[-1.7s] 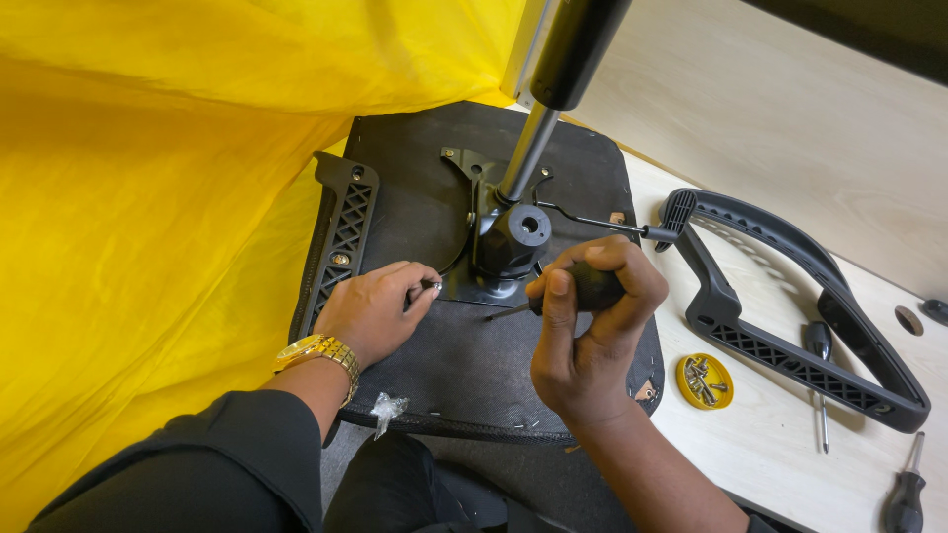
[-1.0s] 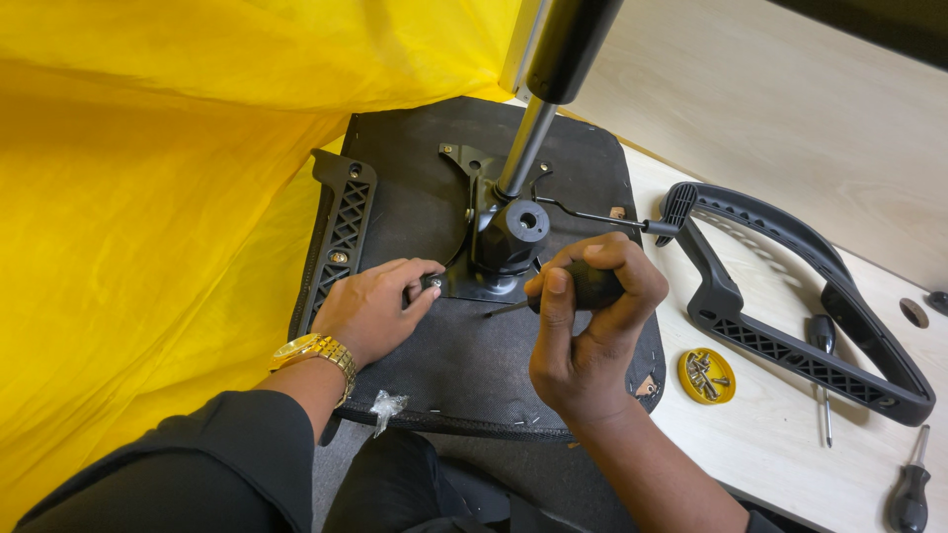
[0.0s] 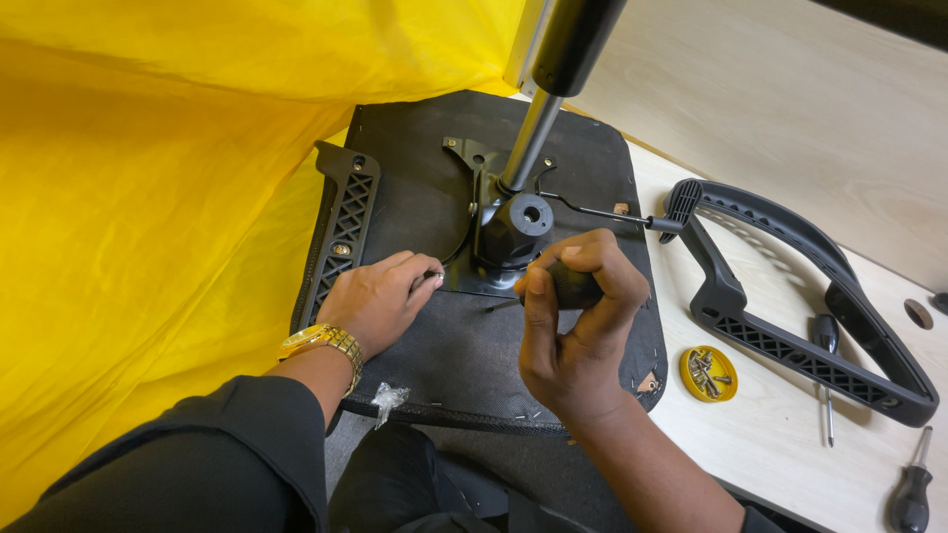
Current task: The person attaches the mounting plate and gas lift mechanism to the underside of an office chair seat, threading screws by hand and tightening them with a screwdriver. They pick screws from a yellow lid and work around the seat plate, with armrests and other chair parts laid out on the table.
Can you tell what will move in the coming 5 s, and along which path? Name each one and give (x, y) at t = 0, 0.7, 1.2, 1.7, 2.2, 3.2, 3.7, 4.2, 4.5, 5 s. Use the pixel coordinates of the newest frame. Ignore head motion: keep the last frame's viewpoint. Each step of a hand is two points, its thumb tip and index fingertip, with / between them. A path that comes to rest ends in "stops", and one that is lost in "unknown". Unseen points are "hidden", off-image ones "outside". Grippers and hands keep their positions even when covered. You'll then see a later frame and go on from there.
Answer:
black-handled screwdriver: (567, 289) (581, 293) (587, 292) (601, 297) (583, 296) (561, 292) (547, 284) stops
right hand: (535, 271)/(574, 260) (549, 275)/(591, 263) (556, 274)/(600, 262) (570, 275)/(613, 269) (553, 277)/(596, 267) (529, 273)/(568, 260) (515, 263)/(550, 247) stops

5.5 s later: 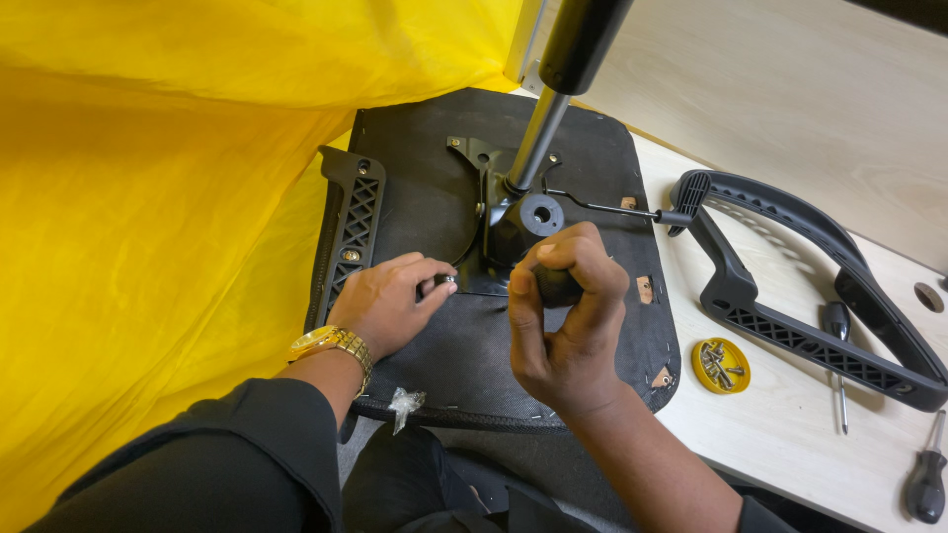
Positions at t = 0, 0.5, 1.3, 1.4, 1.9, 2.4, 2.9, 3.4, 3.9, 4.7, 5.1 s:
black-handled screwdriver: (552, 289) (546, 284) (551, 279) (551, 279) (551, 279) (547, 278) (525, 285) (527, 288) (550, 284) (593, 293) (598, 294)
right hand: (519, 268)/(554, 254) (514, 264)/(549, 247) (520, 259)/(556, 241) (519, 260)/(554, 245) (518, 258)/(556, 244) (514, 257)/(550, 240) (487, 267)/(522, 246) (489, 270)/(523, 250) (514, 265)/(552, 248) (559, 273)/(607, 260) (565, 275)/(612, 264)

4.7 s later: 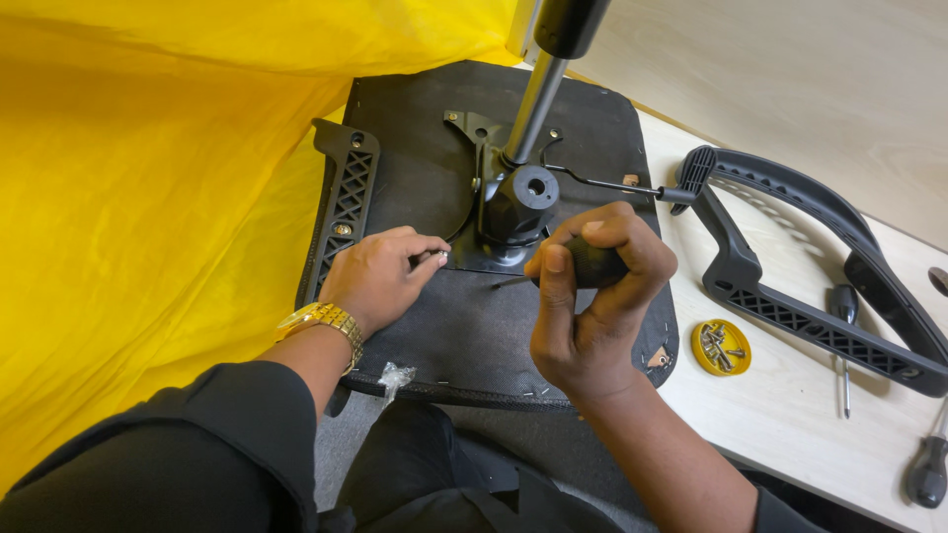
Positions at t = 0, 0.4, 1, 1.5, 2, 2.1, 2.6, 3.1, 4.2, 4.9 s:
black-handled screwdriver: (584, 266) (588, 267) (567, 271) (580, 270) (581, 274) (581, 273) (574, 279) (573, 274) (566, 278) (562, 276)
right hand: (549, 246)/(598, 231) (555, 248)/(603, 235) (531, 250)/(575, 236) (548, 249)/(592, 234) (548, 256)/(597, 241) (548, 252)/(597, 240) (543, 256)/(589, 247) (541, 252)/(587, 240) (535, 254)/(581, 243) (532, 254)/(577, 242)

